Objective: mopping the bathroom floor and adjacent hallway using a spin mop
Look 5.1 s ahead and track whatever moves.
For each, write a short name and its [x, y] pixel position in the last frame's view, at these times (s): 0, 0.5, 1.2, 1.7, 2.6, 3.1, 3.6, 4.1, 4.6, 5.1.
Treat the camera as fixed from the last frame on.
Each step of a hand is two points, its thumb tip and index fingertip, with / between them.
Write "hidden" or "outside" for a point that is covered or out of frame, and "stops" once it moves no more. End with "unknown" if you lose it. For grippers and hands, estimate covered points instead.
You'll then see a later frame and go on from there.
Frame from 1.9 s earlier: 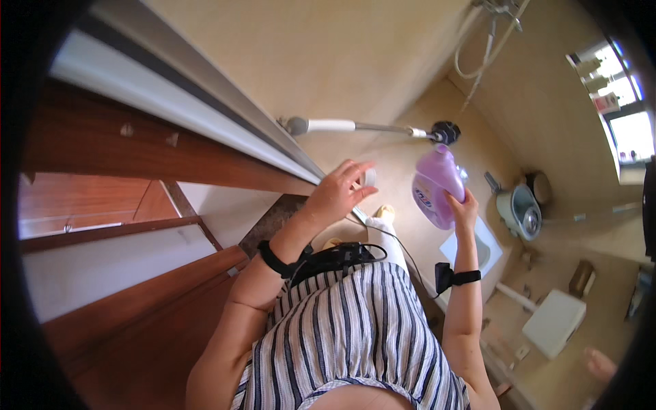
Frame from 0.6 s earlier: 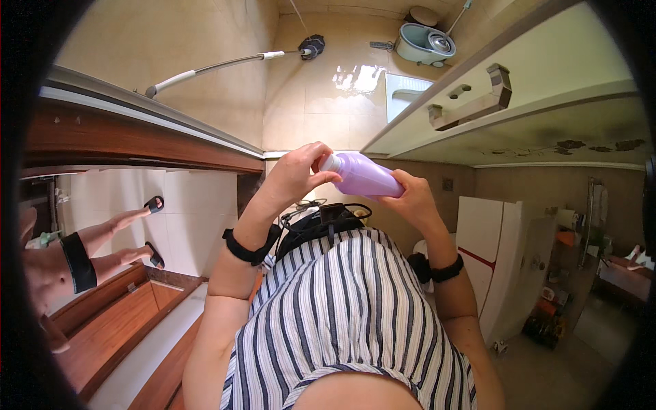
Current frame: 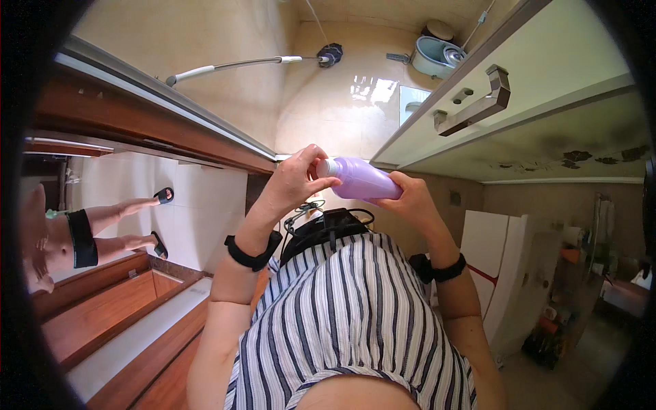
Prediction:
purple detergent bottle: [364, 179] [367, 184] [392, 186] [414, 187] [576, 313] [554, 336] [543, 350] [545, 355] hidden hidden
white bottle cap: [326, 168] [331, 169] [352, 176] [372, 174] hidden hidden hidden hidden hidden hidden
spin mop with dark head and white grips: [256, 61] [256, 61] [256, 61] [256, 61] [256, 61] [256, 61] [256, 61] [256, 61] [256, 61] [313, 107]
left hand: [337, 184]/[324, 162] [333, 186]/[333, 162] [355, 187]/[359, 168] [380, 188]/[383, 172] [536, 221]/[542, 215] [546, 238]/[549, 232] [493, 175]/[493, 157] [291, 98]/[281, 86] [193, 85]/[190, 85] [253, 144]/[255, 132]
right hand: [379, 199]/[386, 182] [381, 201]/[389, 183] [395, 205]/[400, 188] [412, 209]/[417, 190] [577, 321]/[573, 318] [560, 339]/[555, 341] [554, 337]/[553, 342] [488, 191]/[489, 186] [328, 161]/[333, 159] [245, 155]/[245, 160]

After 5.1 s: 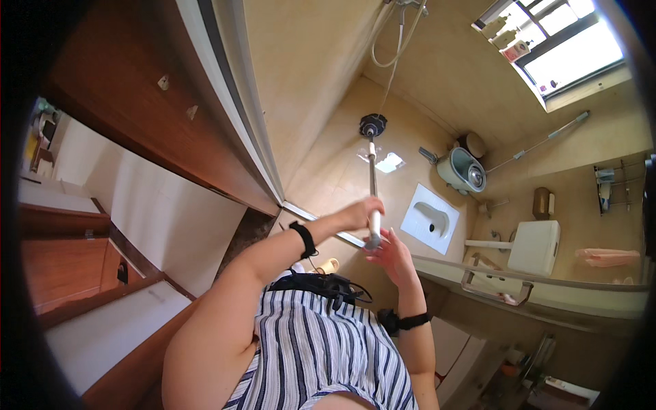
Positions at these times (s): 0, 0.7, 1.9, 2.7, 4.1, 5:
spin mop with dark head and white grips: [373, 176] [412, 187] [370, 212] [401, 192] [421, 199] [426, 198]
left hand: [375, 220]/[381, 211] [396, 229]/[405, 217] [323, 307]/[345, 289] [424, 253]/[424, 240] [438, 245]/[433, 235] [449, 255]/[444, 245]
right hand: [388, 239]/[380, 239] [441, 243]/[432, 240] [346, 291]/[340, 291] [422, 246]/[418, 246] [473, 256]/[472, 259] [465, 261]/[463, 259]

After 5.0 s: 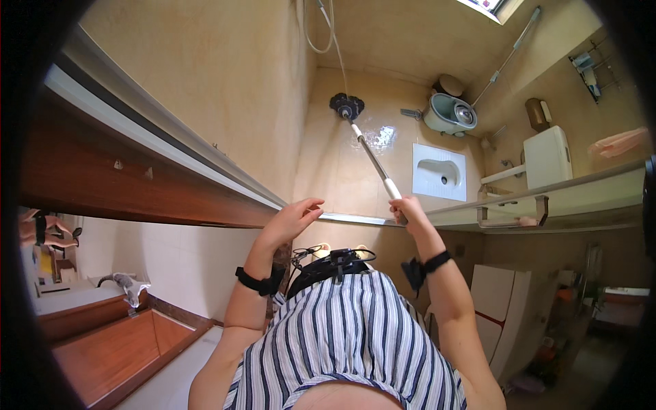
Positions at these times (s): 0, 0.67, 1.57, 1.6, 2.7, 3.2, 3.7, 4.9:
spin mop with dark head and white grips: [372, 159] [366, 159] [360, 163] [359, 160] [354, 155] [352, 155] [352, 160] [393, 156]
left hand: [319, 212]/[320, 203] [325, 211]/[325, 203] [317, 215]/[317, 205] [316, 218]/[317, 208] [311, 218]/[312, 209] [314, 214]/[314, 205] [318, 222]/[319, 212] [395, 175]/[393, 177]
right hand: [390, 208]/[389, 207] [376, 212]/[377, 212] [390, 211]/[382, 212] [388, 207]/[381, 208] [380, 204]/[378, 206] [373, 208]/[374, 211] [374, 213]/[375, 216] [428, 226]/[427, 229]

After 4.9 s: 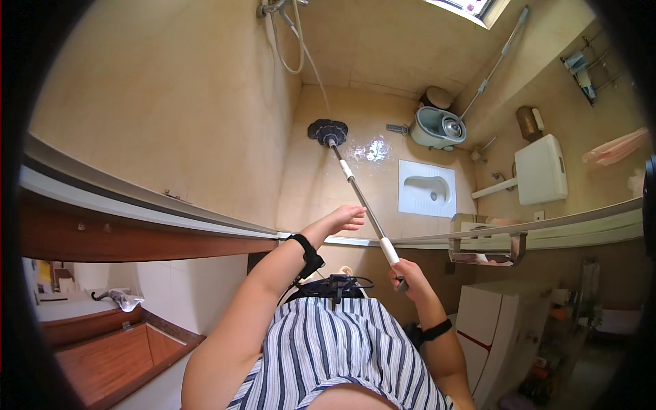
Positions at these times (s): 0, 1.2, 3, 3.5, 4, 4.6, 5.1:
spin mop with dark head and white grips: [357, 193] [363, 127] [334, 182] [286, 191] [312, 186] [312, 188] [292, 204]
left hand: [363, 208]/[364, 209] [372, 146]/[367, 149] [345, 238]/[352, 220] [300, 259]/[307, 226] [315, 240]/[321, 214] [320, 256]/[330, 230] [296, 266]/[306, 242]
right hand: [393, 263]/[392, 266] [397, 203]/[400, 192] [355, 242]/[357, 246] [295, 248]/[303, 259] [316, 238]/[315, 242] [314, 240]/[318, 246] [299, 255]/[298, 260]

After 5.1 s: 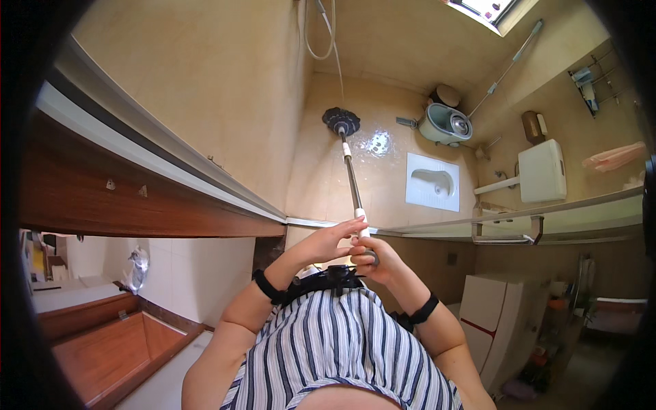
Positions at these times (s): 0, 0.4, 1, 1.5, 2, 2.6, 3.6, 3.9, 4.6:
spin mop with dark head and white grips: [353, 182] [339, 196] [335, 201] [324, 199] [327, 199] [331, 196] [331, 191] [316, 197] [322, 211]
left hand: [350, 244]/[364, 220] [337, 254]/[347, 230] [337, 268]/[355, 242] [325, 259]/[340, 237] [325, 269]/[337, 243] [335, 254]/[349, 238] [338, 239]/[349, 223] [326, 240]/[330, 237] [329, 249]/[333, 256]
right hand: [357, 233]/[357, 238] [341, 249]/[344, 254] [344, 253]/[343, 258] [327, 258]/[330, 261] [332, 260]/[333, 265] [344, 249]/[344, 253] [339, 233]/[341, 238] [327, 240]/[330, 246] [329, 248]/[333, 252]

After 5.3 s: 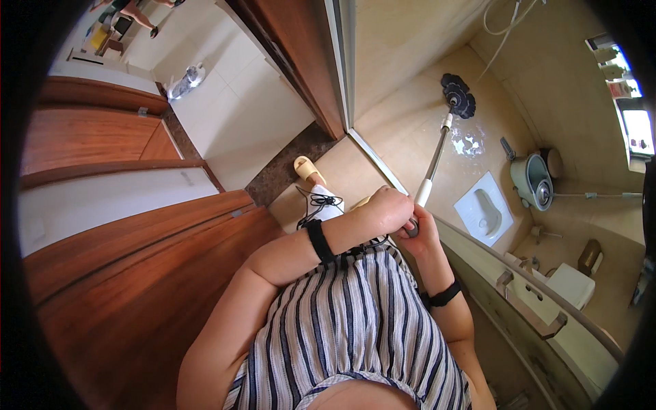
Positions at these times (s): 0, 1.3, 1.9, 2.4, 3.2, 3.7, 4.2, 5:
spin mop with dark head and white grips: [437, 154] [515, 197] [511, 173] [518, 182] [516, 178] [508, 196] [485, 183] [512, 186]
left hand: [404, 216]/[401, 209] [467, 228]/[479, 223] [463, 220]/[485, 218] [482, 226]/[499, 223] [467, 226]/[478, 216] [404, 198]/[409, 178] [400, 224]/[405, 198] [427, 212]/[435, 195]
right hand: [411, 204]/[412, 211] [487, 231]/[487, 245] [481, 219]/[480, 230] [493, 223]/[491, 233] [489, 230]/[485, 231] [502, 257]/[489, 249] [443, 268]/[451, 266] [504, 250]/[504, 263]

